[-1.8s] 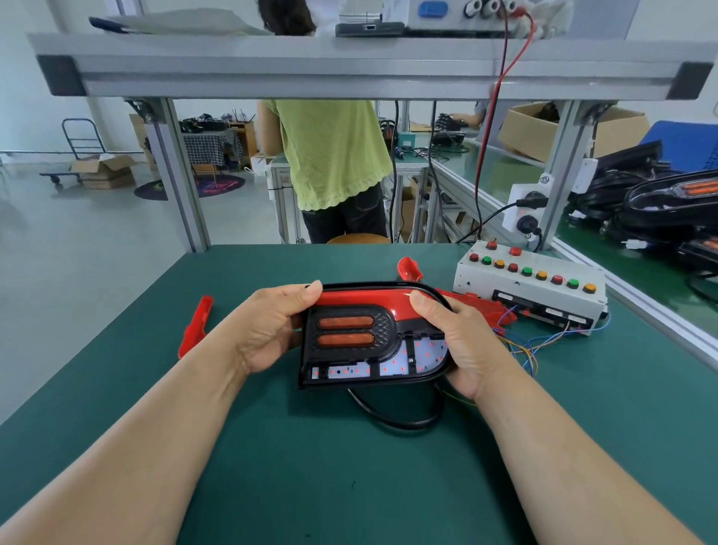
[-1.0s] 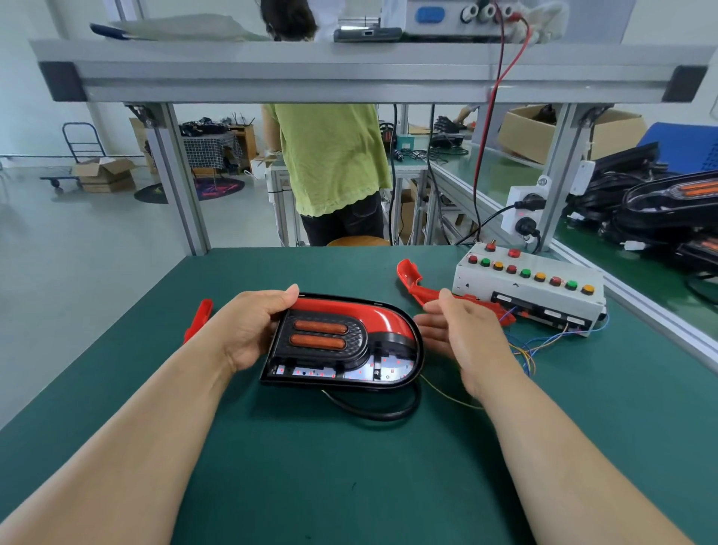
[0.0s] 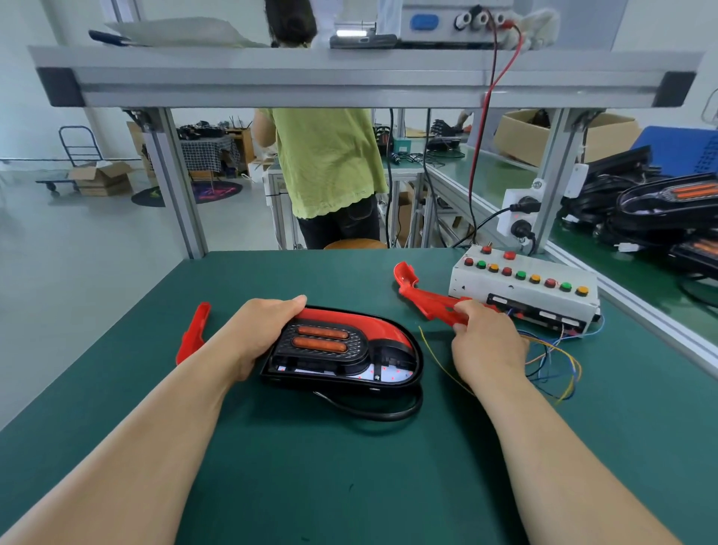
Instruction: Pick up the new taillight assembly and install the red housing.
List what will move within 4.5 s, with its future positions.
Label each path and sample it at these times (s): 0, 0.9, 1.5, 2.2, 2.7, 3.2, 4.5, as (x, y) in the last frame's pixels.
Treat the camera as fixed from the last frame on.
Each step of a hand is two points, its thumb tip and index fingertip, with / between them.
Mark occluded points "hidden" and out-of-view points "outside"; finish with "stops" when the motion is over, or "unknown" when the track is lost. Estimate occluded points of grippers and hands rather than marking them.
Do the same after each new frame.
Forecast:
black taillight assembly with cord: (343, 351) (352, 355) (352, 355) (352, 355) (349, 344) (364, 328) (376, 314)
red plastic housing cover: (447, 314) (397, 301) (381, 316) (342, 257) (324, 241) (348, 250) (380, 328)
left hand: (308, 300)/(310, 327) (318, 290)/(315, 269) (346, 306)/(358, 289) (304, 286)/(309, 279) (290, 283)/(297, 278) (306, 276)/(313, 263) (320, 332)/(331, 317)
right hand: (462, 323)/(453, 306) (430, 297)/(411, 301) (411, 298)/(396, 303) (421, 307)/(421, 315) (410, 312)/(405, 337) (422, 301)/(395, 318) (433, 294)/(407, 302)

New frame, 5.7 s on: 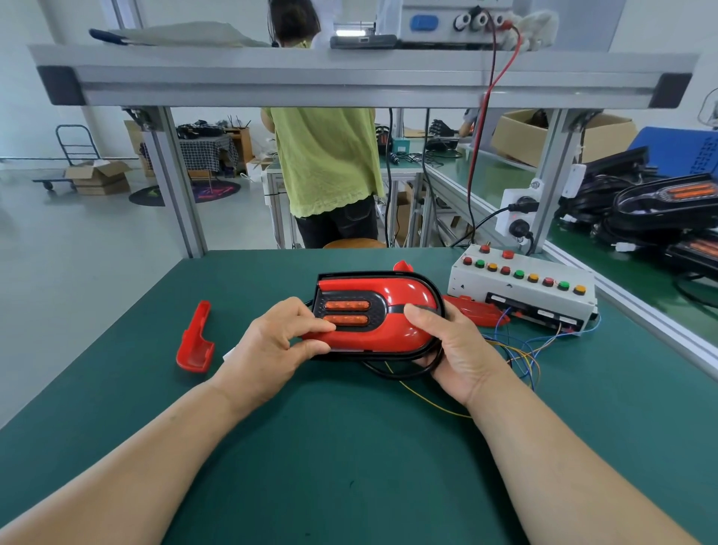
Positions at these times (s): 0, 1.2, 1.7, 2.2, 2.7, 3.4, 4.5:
left hand: (325, 345)/(335, 329) (324, 312)/(344, 331) (326, 321)/(338, 335) (328, 335)/(335, 325) (324, 343)/(347, 326) (323, 341)/(345, 325) (326, 325)/(325, 297)
right hand: (403, 313)/(398, 295) (408, 319)/(403, 294) (408, 316)/(402, 294) (418, 296)/(402, 296) (436, 291)/(408, 301) (419, 293)/(398, 294) (409, 316)/(408, 299)

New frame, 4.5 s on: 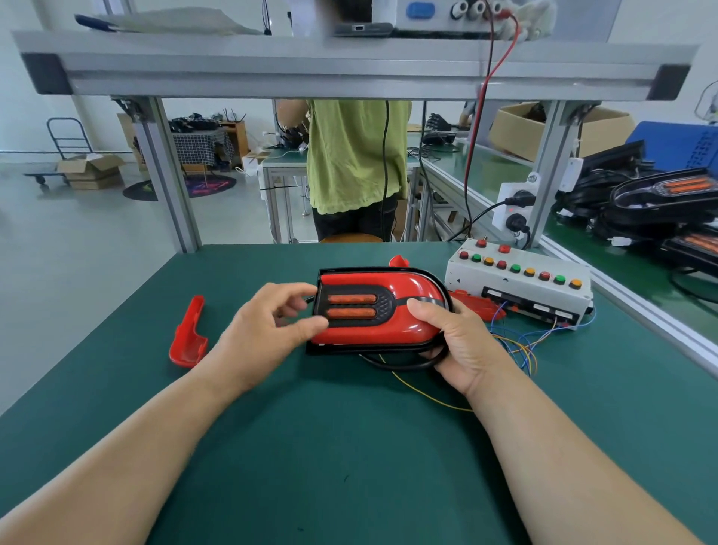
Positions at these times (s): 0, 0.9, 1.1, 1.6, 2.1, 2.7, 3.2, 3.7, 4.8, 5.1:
black taillight assembly with cord: (378, 310) (374, 304) (370, 305) (364, 302) (367, 304) (361, 308) stops
red plastic housing cover: (380, 333) (376, 330) (372, 332) (366, 326) (372, 322) (370, 329) (372, 328) (369, 307) (371, 330) (374, 336)
left hand: (321, 320)/(320, 291) (324, 319)/(336, 336) (324, 330)/(336, 337) (315, 327)/(329, 336) (328, 330)/(334, 314) (331, 342)/(324, 336) (346, 339)/(349, 323) (330, 325)/(333, 312) (348, 338)/(349, 328) (355, 342)/(354, 330)
right hand: (405, 311)/(404, 293) (402, 308)/(398, 286) (401, 307)/(395, 286) (392, 327)/(390, 286) (394, 317)/(387, 293) (409, 303)/(389, 290) (404, 304)/(388, 290) (413, 299)/(393, 293) (386, 319)/(382, 294) (380, 311)/(395, 290)

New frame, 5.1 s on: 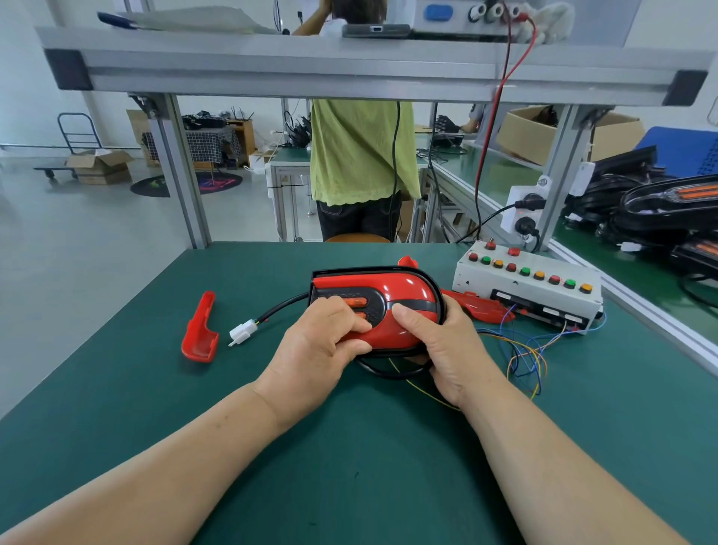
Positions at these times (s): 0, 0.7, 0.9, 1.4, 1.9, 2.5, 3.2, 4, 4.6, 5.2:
black taillight assembly with cord: (376, 310) (394, 299) (396, 298) (386, 302) (379, 300) (376, 299) (372, 302) (368, 305) stops
red plastic housing cover: (385, 335) (388, 324) (390, 323) (384, 330) (379, 326) (379, 320) (380, 320) (378, 325) stops
left hand: (366, 341)/(365, 329) (321, 292)/(314, 276) (335, 306)/(344, 318) (336, 318)/(349, 334) (329, 316)/(343, 329) (331, 321)/(332, 290) (373, 334)/(373, 290) (385, 336)/(392, 299) (392, 341)/(396, 301) (389, 338)/(392, 296)
right hand: (392, 310)/(406, 290) (417, 303)/(423, 289) (417, 302)/(421, 289) (411, 306)/(413, 289) (409, 313)/(408, 287) (418, 311)/(414, 297) (405, 317)/(398, 294) (400, 324)/(388, 292) (389, 317)/(391, 292) (392, 323)/(392, 298)

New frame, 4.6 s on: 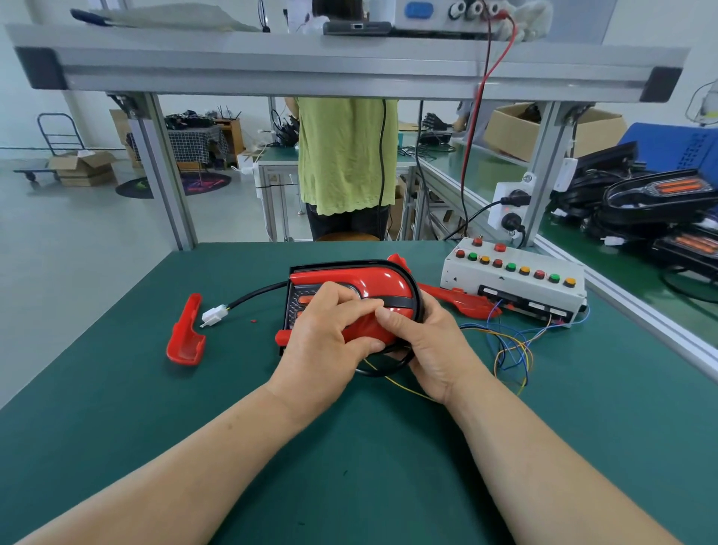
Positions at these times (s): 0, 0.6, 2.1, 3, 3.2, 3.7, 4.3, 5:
black taillight assembly with cord: (355, 306) (354, 307) (359, 312) (361, 316) (361, 315) (372, 308) (370, 305) (375, 317)
red plastic housing cover: (365, 328) (363, 328) (380, 330) (379, 338) (381, 339) (370, 333) (370, 332) (376, 339)
left hand: (379, 339)/(383, 298) (377, 336)/(379, 294) (341, 340)/(363, 314) (348, 350)/(370, 325) (349, 351)/(373, 324) (297, 284)/(306, 285) (328, 328)/(329, 336) (331, 329)/(332, 347)
right hand: (376, 315)/(378, 290) (378, 321)/(380, 296) (409, 293)/(395, 270) (380, 327)/(393, 278) (379, 329)/(392, 278) (399, 322)/(405, 275) (397, 321)/(403, 271) (424, 282)/(401, 293)

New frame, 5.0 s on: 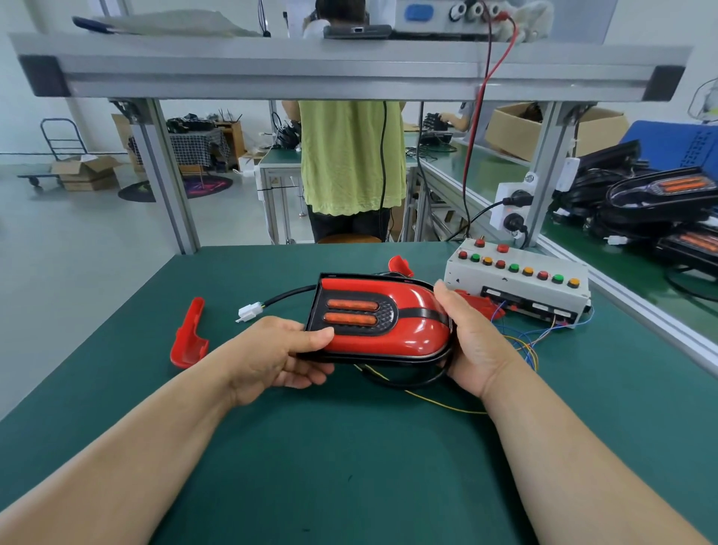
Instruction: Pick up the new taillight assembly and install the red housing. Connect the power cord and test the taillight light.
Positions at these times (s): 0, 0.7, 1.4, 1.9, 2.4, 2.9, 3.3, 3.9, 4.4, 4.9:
black taillight assembly with cord: (378, 320) (352, 363) (360, 362) (360, 362) (355, 360) (403, 379) stops
red plastic housing cover: (379, 343) (353, 387) (373, 373) (373, 373) (338, 352) (407, 387) stops
white test connector with colored wires: hidden hidden hidden hidden (470, 325) (464, 327) (461, 328) (401, 307) (397, 317) (392, 316)
left hand: (334, 333)/(335, 350) (298, 354)/(297, 371) (353, 233)/(364, 270) (253, 226)/(265, 218) (297, 282)/(310, 264) (311, 271)/(329, 276) (332, 284)/(344, 277) (372, 313)/(380, 311) (374, 318)/(380, 315) (371, 319)/(379, 317)
right hand: (427, 285)/(404, 296) (452, 289)/(446, 292) (399, 308)/(378, 291) (415, 308)/(408, 298) (350, 391)/(357, 296) (428, 289)/(428, 291) (452, 326)/(479, 333) (396, 318)/(393, 306) (399, 329)/(391, 297) (393, 322)/(393, 318)

